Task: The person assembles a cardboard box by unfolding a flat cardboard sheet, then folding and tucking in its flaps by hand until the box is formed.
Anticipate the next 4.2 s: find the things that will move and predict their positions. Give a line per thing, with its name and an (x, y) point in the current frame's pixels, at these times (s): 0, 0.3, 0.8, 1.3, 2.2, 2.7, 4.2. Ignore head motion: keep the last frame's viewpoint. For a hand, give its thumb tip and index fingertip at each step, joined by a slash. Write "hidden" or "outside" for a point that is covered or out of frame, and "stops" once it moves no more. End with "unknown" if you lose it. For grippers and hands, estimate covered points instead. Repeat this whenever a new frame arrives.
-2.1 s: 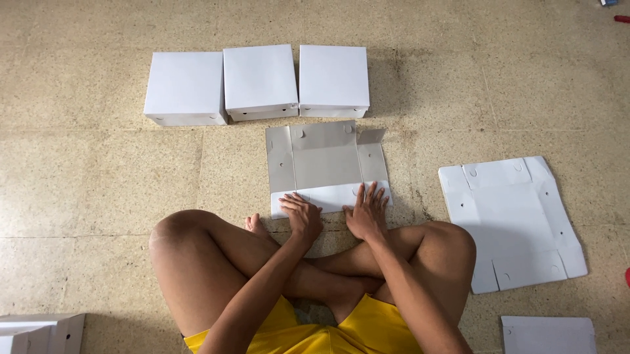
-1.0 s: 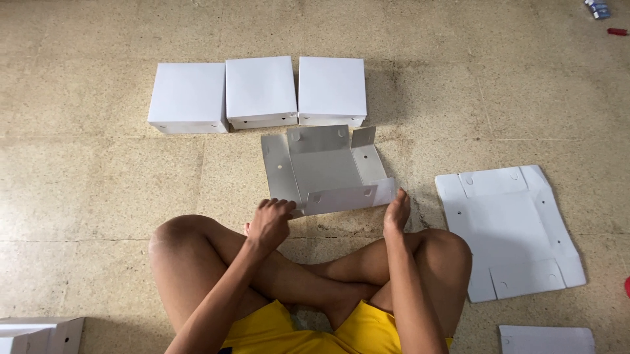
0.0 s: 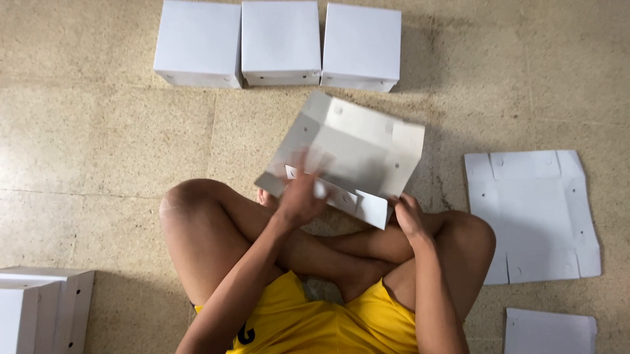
white and grey cardboard box blank: (343, 159) (339, 151) (324, 147) (338, 145) (342, 147) stops
left hand: (328, 188)/(323, 158) (337, 198)/(340, 197) (335, 195)/(344, 180) (309, 206)/(303, 158) (302, 175)/(300, 172) (317, 189)/(316, 174) (311, 191)/(306, 181)
right hand: (388, 197)/(385, 199) (393, 185)/(392, 179) (359, 209)/(355, 186) (373, 199)/(377, 197) (373, 202)/(380, 202) (381, 197)/(403, 158) (374, 191)/(379, 173)

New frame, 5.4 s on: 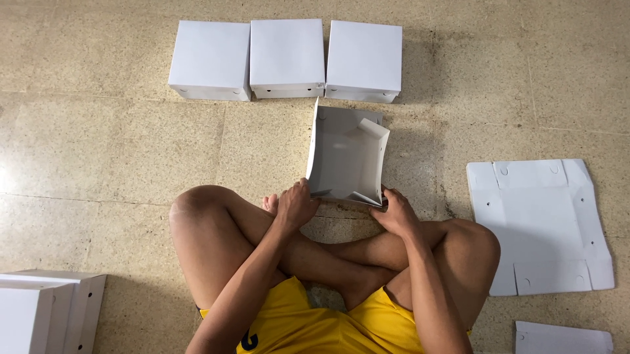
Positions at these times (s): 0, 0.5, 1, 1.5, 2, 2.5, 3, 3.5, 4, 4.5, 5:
white and grey cardboard box blank: (346, 157) (345, 158) (344, 158) (335, 153) (334, 154) (344, 151) (340, 152) (339, 153) (334, 161) (338, 158) (340, 159)
left hand: (315, 201)/(303, 185) (316, 203)/(308, 189) (314, 201)/(306, 186) (309, 184)/(272, 166) (300, 190)/(269, 165) (318, 184)/(291, 169) (320, 187)/(295, 153) (306, 195)/(295, 161) (306, 189)/(288, 154) stops
right hand: (369, 208)/(380, 192) (376, 204)/(383, 184) (370, 210)/(379, 190) (378, 185)/(398, 153) (378, 184)/(398, 145) (367, 189)/(367, 182) (373, 177)/(382, 167) (392, 163)/(411, 163) (390, 174)/(397, 164) stops

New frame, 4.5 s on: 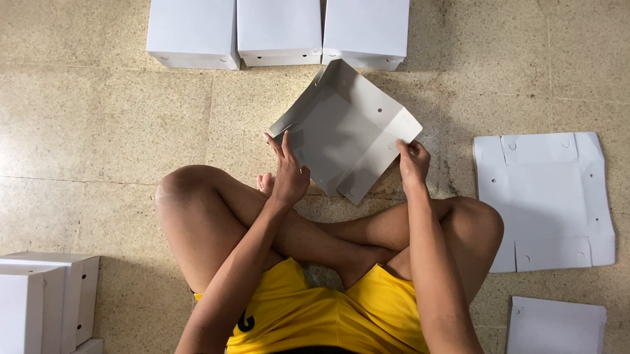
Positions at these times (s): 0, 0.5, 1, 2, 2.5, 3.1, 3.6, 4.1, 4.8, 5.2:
white and grey cardboard box blank: (339, 134) (340, 135) (336, 133) (331, 132) (334, 138) (341, 131) (338, 131) (336, 120) stops
left hand: (304, 170)/(285, 131) (303, 170)/(286, 132) (305, 169)/(285, 133) (312, 161)/(291, 149) (306, 174)/(285, 141) (298, 159)/(295, 167) (305, 163)/(293, 156) (307, 180)/(284, 133) (307, 154)/(298, 153) (311, 158)/(294, 151)
right hand: (395, 144)/(402, 140) (395, 148)/(401, 142) (380, 154)/(387, 138) (376, 151)/(395, 132) (368, 156)/(377, 148) (380, 144)/(380, 159) (371, 150)/(378, 149) (344, 179)/(373, 126) (357, 156)/(374, 140) (357, 152)/(372, 159)

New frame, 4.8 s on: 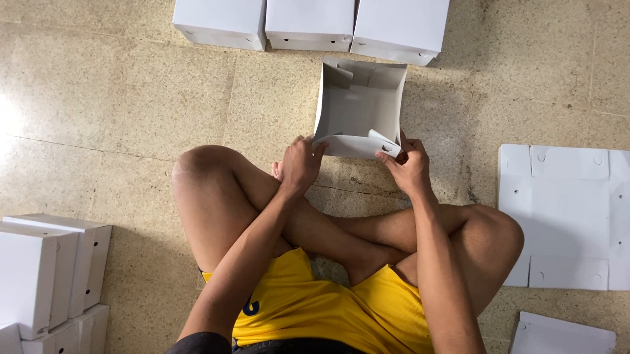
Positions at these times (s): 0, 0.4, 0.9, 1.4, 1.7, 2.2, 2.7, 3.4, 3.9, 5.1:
white and grey cardboard box blank: (360, 111) (358, 114) (362, 109) (362, 111) (361, 113) (358, 117) (355, 118) (359, 121) (356, 119) (342, 136)
left hand: (327, 146)/(317, 144) (330, 152)/(314, 142) (332, 138)/(316, 124) (335, 140)/(322, 135) (338, 148)/(321, 135) (334, 158)/(316, 142) (335, 166)/(314, 150) (331, 168)/(313, 152) (330, 168)/(321, 153) (367, 194)/(365, 180)
right hand: (378, 154)/(398, 138) (379, 150)/(394, 159) (388, 147)/(391, 152) (384, 147)/(391, 160) (384, 148)/(394, 160) (386, 154)/(397, 159) (383, 159)/(397, 152) (383, 169)/(395, 161) (388, 160)/(399, 145) (377, 160)/(377, 162)

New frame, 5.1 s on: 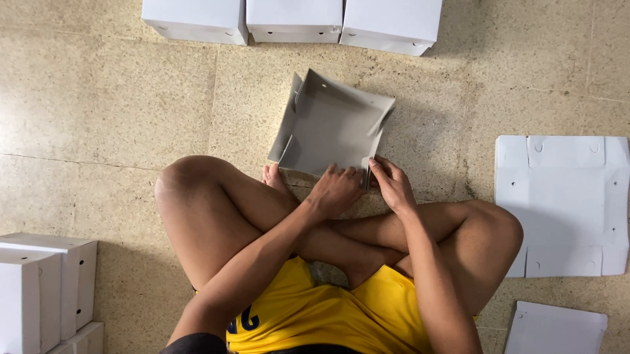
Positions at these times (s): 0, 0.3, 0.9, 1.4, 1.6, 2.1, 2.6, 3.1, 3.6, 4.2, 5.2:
white and grey cardboard box blank: (331, 130) (328, 118) stops
left hand: (360, 190)/(357, 176) (354, 182)/(356, 159) (363, 176)/(356, 163) (360, 174)/(359, 165) (357, 172)/(359, 167) (356, 174)/(357, 171) (356, 175)/(355, 169) (354, 175)/(356, 166) (353, 177)/(356, 169) (356, 176)/(356, 170) (361, 178)/(354, 173)
right hand: (370, 159)/(370, 157) (364, 166)/(366, 158) (366, 168)/(363, 169) (368, 170)/(366, 178) (364, 171)/(366, 182) (362, 177)/(366, 179) (366, 181)/(366, 177) (365, 179)/(367, 178) (364, 181)/(364, 179) (366, 173)/(361, 176) (367, 174)/(358, 174)

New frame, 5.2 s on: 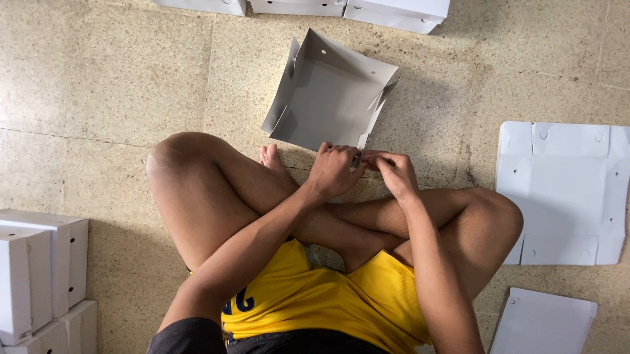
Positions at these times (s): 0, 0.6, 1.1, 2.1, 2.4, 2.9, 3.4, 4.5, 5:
white and grey cardboard box blank: (330, 97) (337, 98) (355, 94) (365, 97) (363, 100) stops
left hand: (363, 163)/(356, 157) (358, 174)/(353, 165) (347, 167)/(351, 161) (332, 144)/(314, 113) (328, 143)/(319, 122) (333, 143)/(322, 120) (328, 145)/(319, 119) (330, 146)/(320, 122) (330, 147)/(321, 124)
right hand: (370, 159)/(360, 159) (390, 153)/(416, 134) (398, 152)/(439, 133) (391, 153)/(419, 124) (380, 155)/(392, 138) (378, 156)/(395, 136) (382, 155)/(398, 126) stops

